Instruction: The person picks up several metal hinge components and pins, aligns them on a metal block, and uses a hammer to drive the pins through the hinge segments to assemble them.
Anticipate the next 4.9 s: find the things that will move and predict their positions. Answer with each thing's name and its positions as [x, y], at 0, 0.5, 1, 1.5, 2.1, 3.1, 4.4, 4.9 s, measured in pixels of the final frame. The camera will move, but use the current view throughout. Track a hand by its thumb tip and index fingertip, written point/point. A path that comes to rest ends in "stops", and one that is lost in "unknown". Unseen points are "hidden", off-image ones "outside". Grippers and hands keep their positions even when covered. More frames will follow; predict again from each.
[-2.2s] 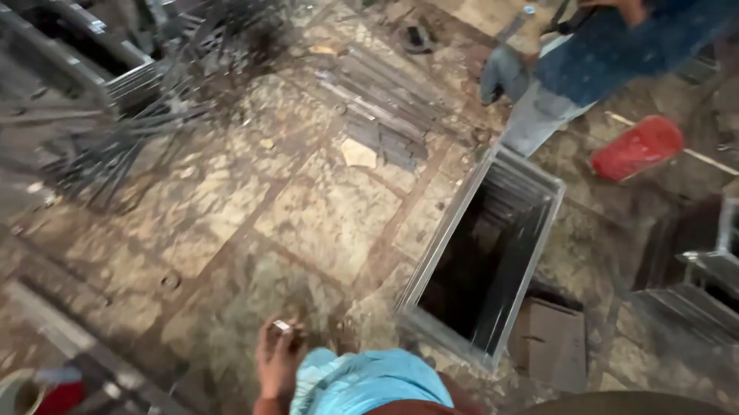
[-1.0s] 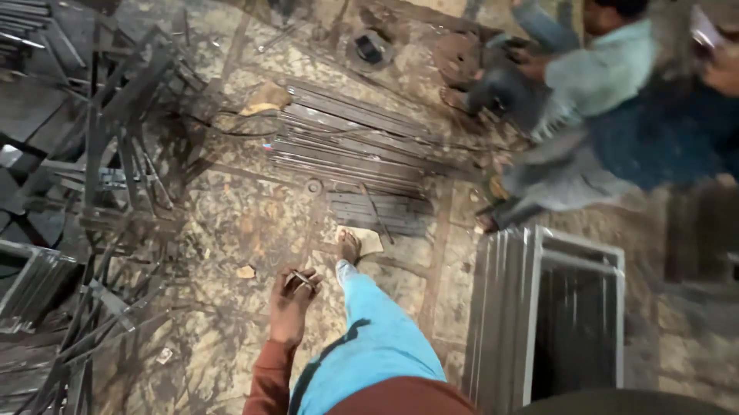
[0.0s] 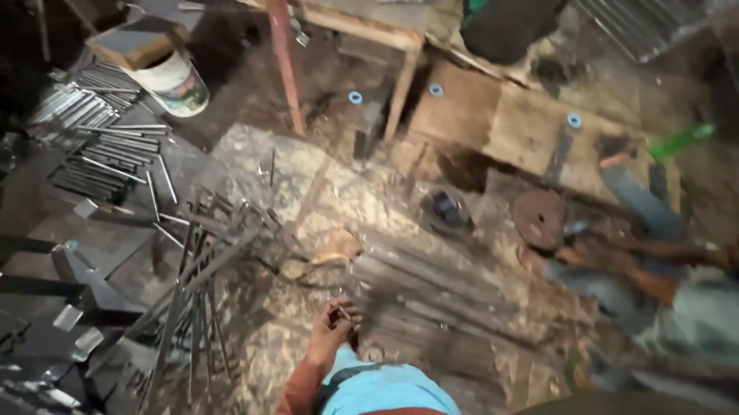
steel hammer: hidden hidden hidden [463, 152] [499, 27] [482, 28] [467, 20] [467, 20]
left hand: [347, 321]/[345, 300] [325, 253]/[324, 234] [317, 212]/[323, 204] [419, 138]/[424, 131] [449, 25]/[455, 17] outside outside outside
right hand: [433, 335]/[438, 325] [407, 315]/[413, 306] [403, 289]/[409, 282] [446, 181]/[449, 175] [479, 68]/[505, 53] [465, 33]/[489, 20] outside outside

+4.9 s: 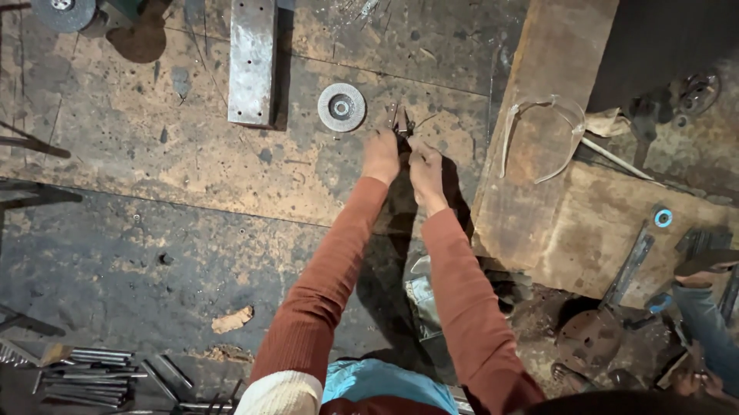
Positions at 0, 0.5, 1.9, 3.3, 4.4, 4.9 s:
bunch of small metal hinge pieces: [401, 127] [409, 127] [329, 193] [288, 207] [285, 202] [273, 192]
left hand: [400, 150]/[386, 130] [395, 130]/[393, 128] [362, 188]/[348, 161] [288, 174]/[317, 168] [292, 175]/[323, 160] [299, 170]/[326, 153]
right hand: [414, 149]/[408, 147] [420, 156]/[420, 142] [360, 185]/[356, 171] [350, 194]/[358, 187] [367, 147]/[365, 129] [376, 131]/[387, 124]

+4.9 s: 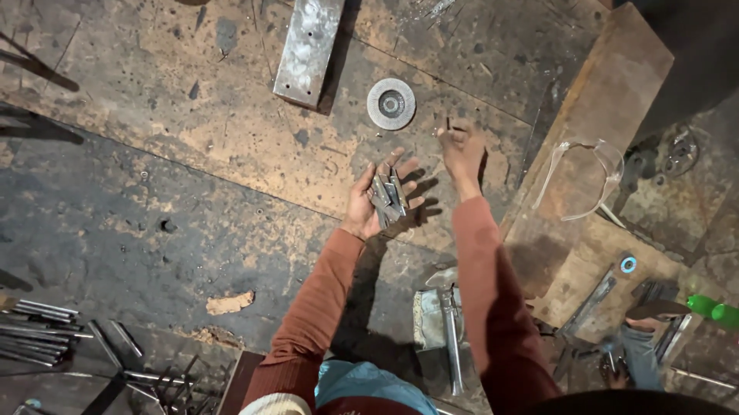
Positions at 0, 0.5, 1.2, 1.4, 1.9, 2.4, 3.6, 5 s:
steel hammer: [451, 325] [451, 325] [451, 325] [451, 325] [451, 325] [451, 325] [451, 325] [486, 315]
bunch of small metal hinge pieces: [388, 196] [375, 192] [363, 190] [365, 187] [362, 186] [354, 175] [351, 217] [374, 365]
left hand: [370, 163]/[400, 150] [361, 161]/[385, 141] [346, 163]/[368, 143] [348, 160]/[371, 141] [345, 156]/[368, 142] [334, 150]/[356, 136] [325, 197]/[344, 180] [347, 349]/[370, 337]
right hand: [440, 133]/[450, 127] [434, 128]/[441, 126] [418, 138]/[438, 130] [419, 140]/[440, 132] [435, 65]/[436, 56] outside [473, 319]/[495, 312] [481, 339]/[496, 331]

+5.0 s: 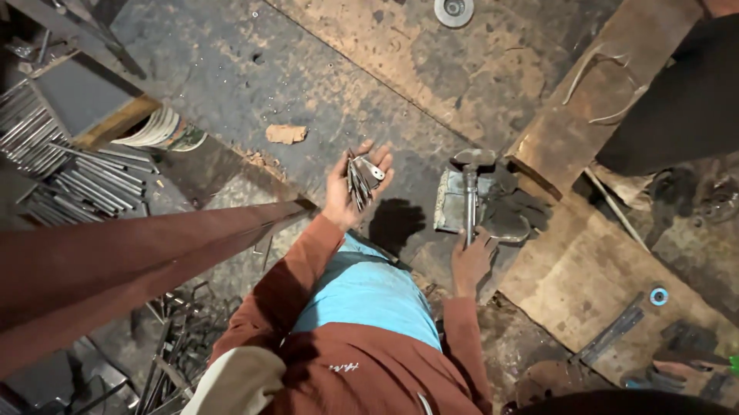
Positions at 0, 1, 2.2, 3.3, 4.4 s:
steel hammer: [471, 198] [465, 194] [449, 201] stops
rectangular metal block with holes: outside outside outside outside [358, 154]
bunch of small metal hinge pieces: [363, 180] [391, 131] [389, 77] stops
left hand: [345, 151]/[368, 143] [384, 102]/[391, 111] [373, 51]/[419, 57] [385, 16]/outside [372, 201]/[336, 184]
right hand: [461, 232]/[477, 229] [453, 227]/[467, 227] [470, 204]/[475, 204] [471, 204]/[473, 204] [474, 197]/[477, 198]

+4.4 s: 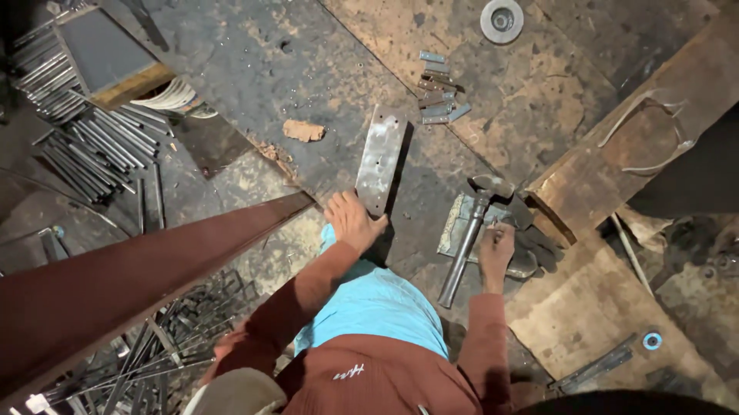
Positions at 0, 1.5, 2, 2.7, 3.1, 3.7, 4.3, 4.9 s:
steel hammer: [471, 234] [471, 234] [471, 234] [471, 234] [464, 215] stops
rectangular metal block with holes: [381, 161] [368, 159] [372, 147] stops
thin metal pin: [497, 232] [487, 227] [384, 196] [354, 162] [358, 160] [359, 160] [360, 158] [367, 162]
left hand: [387, 214]/[353, 190] [348, 183]/[338, 165] [379, 202]/[381, 191] [361, 163]/[356, 156] [364, 161]/[361, 156] [365, 160]/[361, 157] [365, 159]/[363, 156] [370, 164]/[369, 154]
right hand: [491, 226]/[495, 227] [473, 217]/[479, 216] [391, 203]/[399, 194] [453, 223]/[468, 218] [448, 229]/[470, 224] stops

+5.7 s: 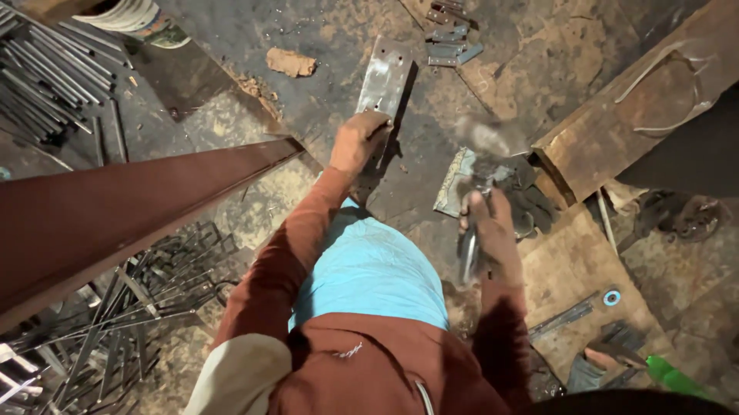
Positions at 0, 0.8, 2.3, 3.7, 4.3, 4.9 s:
steel hammer: [479, 190] [481, 196] [470, 212] stops
left hand: [386, 133]/[385, 121] [384, 137]/[384, 128] [373, 119]/[368, 110] [378, 118]/[369, 110] stops
right hand: [466, 197]/[466, 194] [436, 190]/[445, 186] [463, 217]/[459, 226] [464, 217]/[460, 222] stops

